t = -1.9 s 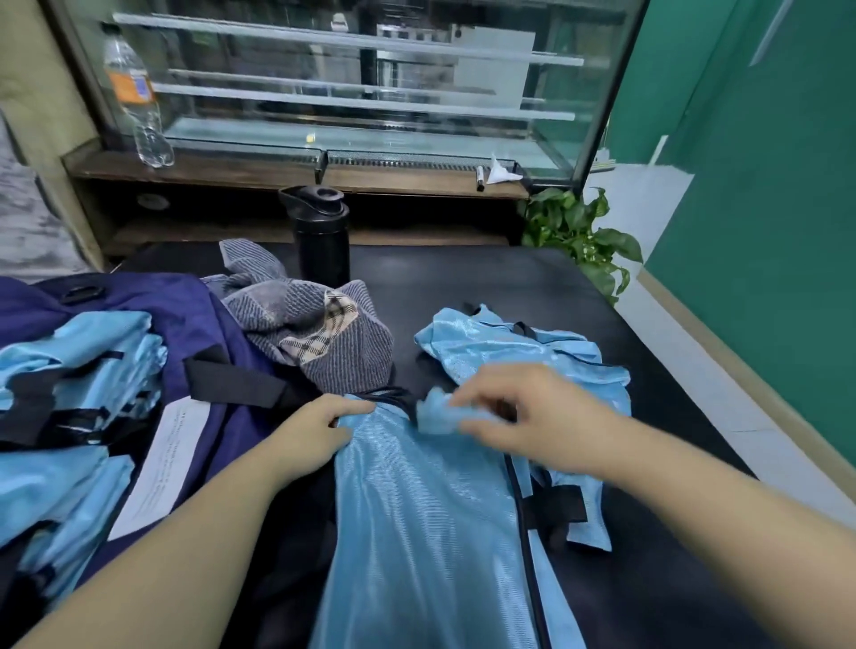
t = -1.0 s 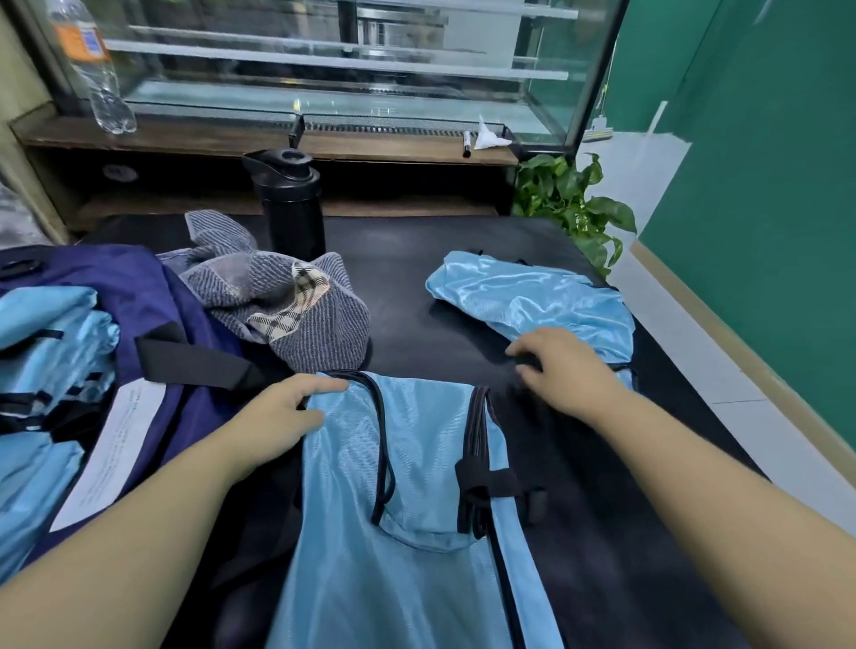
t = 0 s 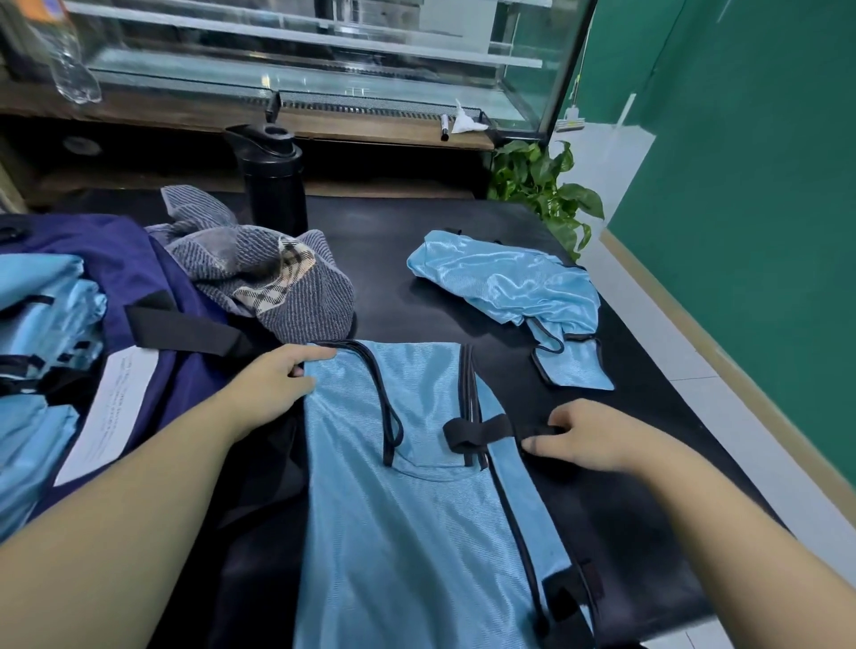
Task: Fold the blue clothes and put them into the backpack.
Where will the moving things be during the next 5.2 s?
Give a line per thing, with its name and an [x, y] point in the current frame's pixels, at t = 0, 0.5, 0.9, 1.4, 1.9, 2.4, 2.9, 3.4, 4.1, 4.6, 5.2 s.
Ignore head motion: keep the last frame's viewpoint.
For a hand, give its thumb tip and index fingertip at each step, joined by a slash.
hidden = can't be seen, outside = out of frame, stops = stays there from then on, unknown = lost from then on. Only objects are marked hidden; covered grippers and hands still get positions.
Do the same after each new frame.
light blue vest with black trim: [428, 515] [425, 514] [424, 512] [426, 514] [430, 509] [423, 488] [430, 473] [453, 561] [467, 577] stops
left hand: [312, 377]/[337, 348] [318, 374]/[337, 348] [317, 374]/[336, 346] [319, 375]/[337, 347] [323, 367]/[315, 346] [336, 340]/[321, 346] [327, 310]/[334, 313] [323, 494]/[361, 465] [478, 549]/[475, 480] [494, 541]/[485, 466] [507, 543]/[510, 487]
right hand: [520, 439]/[558, 449] [445, 463]/[446, 434] [489, 428]/[456, 408] [487, 465]/[475, 452] [453, 354]/[476, 341] [449, 333]/[487, 336] [471, 337]/[483, 334] [546, 450]/[528, 438] [531, 502]/[525, 438] [562, 479]/[579, 498] [602, 482]/[562, 427]

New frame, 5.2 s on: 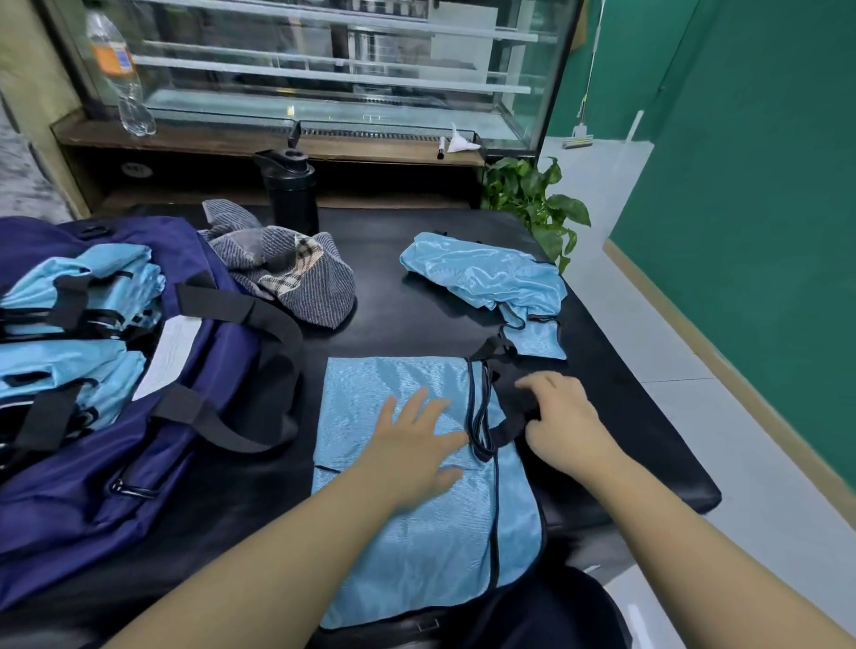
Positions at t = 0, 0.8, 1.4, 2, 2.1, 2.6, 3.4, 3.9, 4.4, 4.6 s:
light blue vest with black trim: [428, 492] [413, 482] [412, 472] [412, 427] [411, 432] [407, 433] [402, 426] [399, 431] [401, 438] [401, 467]
left hand: [460, 462]/[468, 426] [360, 374]/[361, 363] [352, 359]/[344, 355] [315, 438]/[327, 433] [310, 468]/[326, 469] [338, 429]/[369, 426] [349, 455]/[357, 462] [334, 502]/[363, 464] [343, 498]/[366, 466] [344, 505]/[341, 514]
right hand: [539, 420]/[512, 381] [466, 375]/[458, 363] [473, 367]/[474, 358] [520, 434]/[514, 407] [526, 468]/[510, 439] [430, 491]/[437, 465] [477, 452]/[453, 423] [457, 502]/[440, 477] [466, 448]/[458, 460] [471, 455]/[442, 469]

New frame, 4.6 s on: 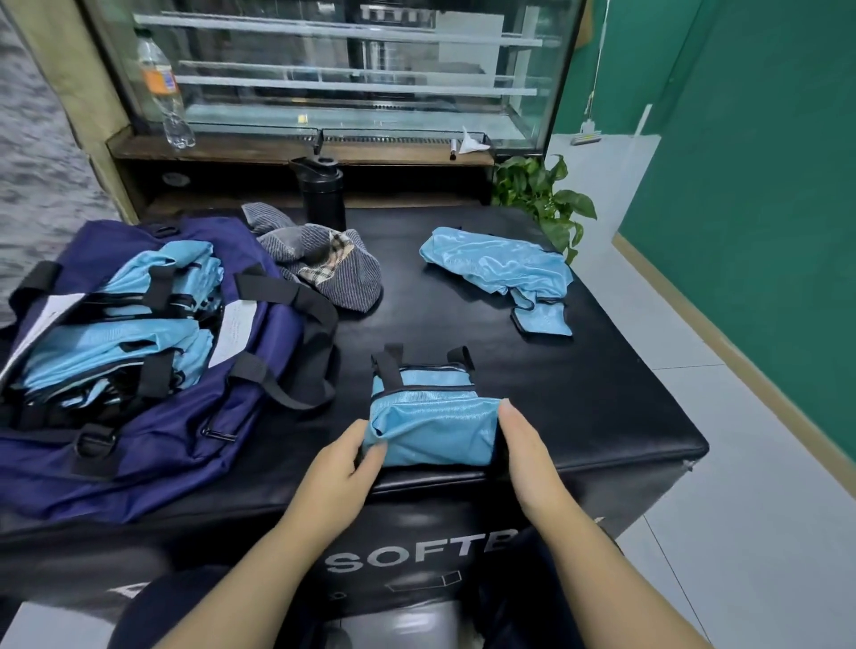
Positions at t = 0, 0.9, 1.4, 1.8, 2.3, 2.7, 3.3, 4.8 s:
light blue vest with black trim: [432, 415] [416, 431] [423, 426] [375, 413] [287, 375] [236, 373] [142, 347] [120, 357]
left hand: [387, 443]/[384, 452] [366, 413]/[353, 430] [375, 408]/[362, 416] [344, 350]/[342, 334] [250, 361]/[240, 329] [131, 386]/[137, 361] [18, 318]/[27, 326] [228, 313]/[230, 286]
right hand: [489, 403]/[465, 417] [469, 402]/[482, 427] [466, 399]/[475, 391] [357, 359]/[329, 307] [253, 322]/[247, 313] [233, 320]/[238, 316] [134, 294]/[119, 295] [277, 329]/[267, 295]

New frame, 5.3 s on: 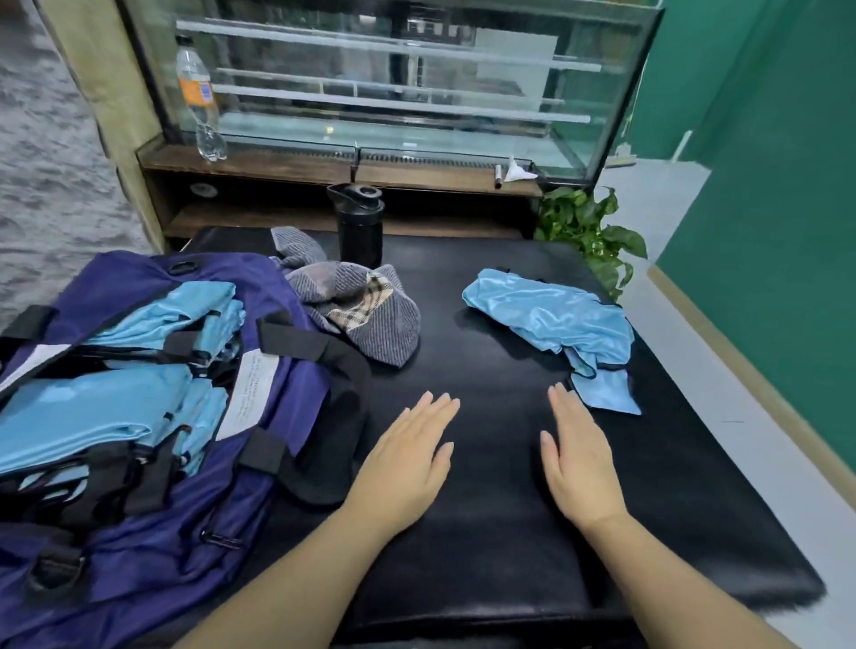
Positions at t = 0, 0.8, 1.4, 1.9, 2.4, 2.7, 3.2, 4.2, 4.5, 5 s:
light blue vest with black trim: [559, 321] [559, 321] [553, 358] [535, 436] [531, 506] [507, 436] [448, 455] [448, 494] [426, 514] [421, 528]
left hand: [450, 438]/[457, 394] [444, 453]/[448, 426] [447, 455]/[445, 422] [474, 503]/[499, 439] [453, 427]/[461, 440] [419, 304]/[435, 313] [535, 492]/[505, 484] [421, 411]/[418, 310] [358, 458]/[404, 354] [370, 415]/[393, 391]
right hand: [547, 431]/[551, 390] [614, 353]/[630, 336] [553, 428]/[550, 417] [528, 510]/[531, 513] [554, 484]/[544, 467] [597, 381]/[583, 365] [567, 344]/[555, 334] [482, 409]/[525, 266] [486, 447]/[453, 347] [457, 430]/[446, 376]

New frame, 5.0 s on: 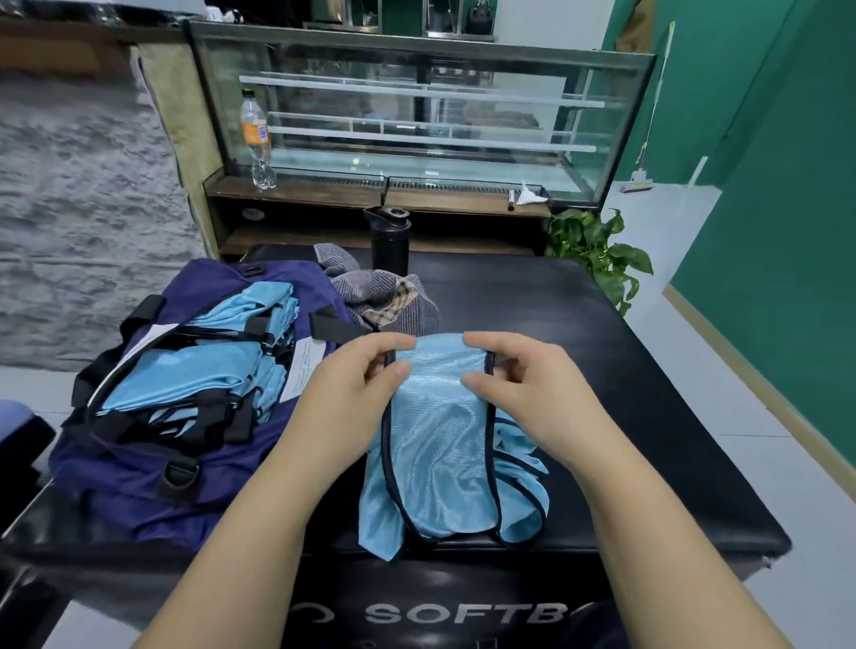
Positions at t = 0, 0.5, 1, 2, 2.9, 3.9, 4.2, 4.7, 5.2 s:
light blue vest with black trim: [439, 442] [458, 426] [492, 409] [437, 438] [440, 458] [435, 466] [442, 453] [465, 471] [464, 457]
left hand: [404, 357]/[420, 340] [436, 355]/[434, 342] [544, 306]/[537, 340] [431, 380]/[415, 387] [432, 395]/[431, 379] [408, 326]/[416, 349] [406, 355]/[404, 342] [490, 414]/[475, 427] [467, 374]/[462, 354]
right hand: [465, 370]/[457, 334] [495, 321]/[488, 345] [571, 285]/[560, 305] [547, 404]/[532, 397] [454, 387]/[455, 394] [424, 419]/[433, 412] [482, 372]/[466, 374] [480, 348]/[504, 356] [491, 351]/[473, 363]

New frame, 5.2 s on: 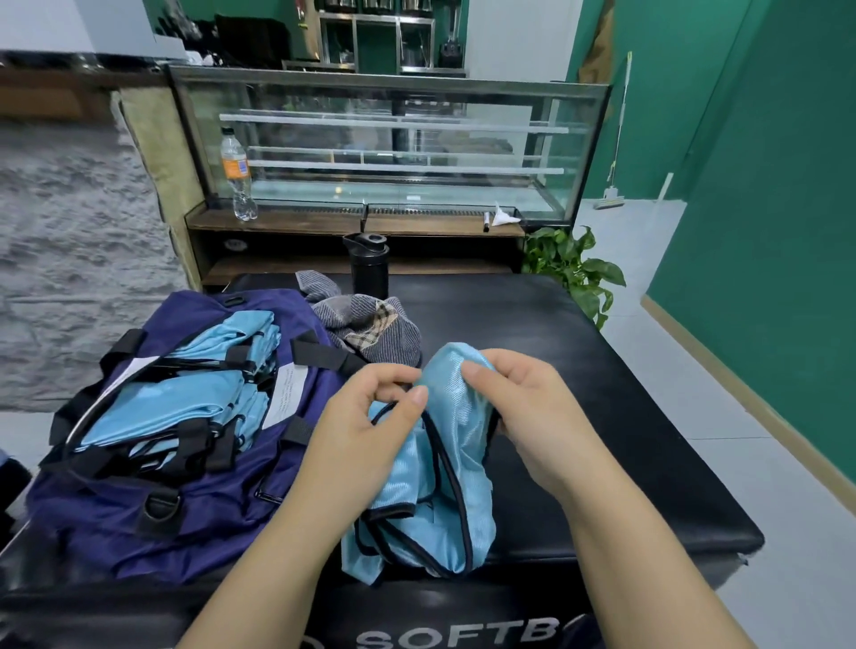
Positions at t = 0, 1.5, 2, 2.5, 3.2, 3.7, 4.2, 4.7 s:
light blue vest with black trim: [435, 468] [418, 528] [409, 540] [445, 529] [422, 579] [437, 537] [446, 526] [468, 409]
left hand: [433, 388]/[429, 370] [389, 413]/[354, 363] [348, 387]/[353, 341] [383, 473]/[414, 437] [423, 436]/[404, 460] [439, 465]/[429, 476] [445, 434]/[454, 442] [463, 179]/[482, 201]
right hand: [456, 365]/[441, 378] [523, 352]/[506, 370] [415, 407]/[427, 430] [579, 340]/[588, 367] [415, 427]/[402, 435] [491, 378]/[464, 390] [517, 366]/[493, 377] [585, 148]/[567, 137]

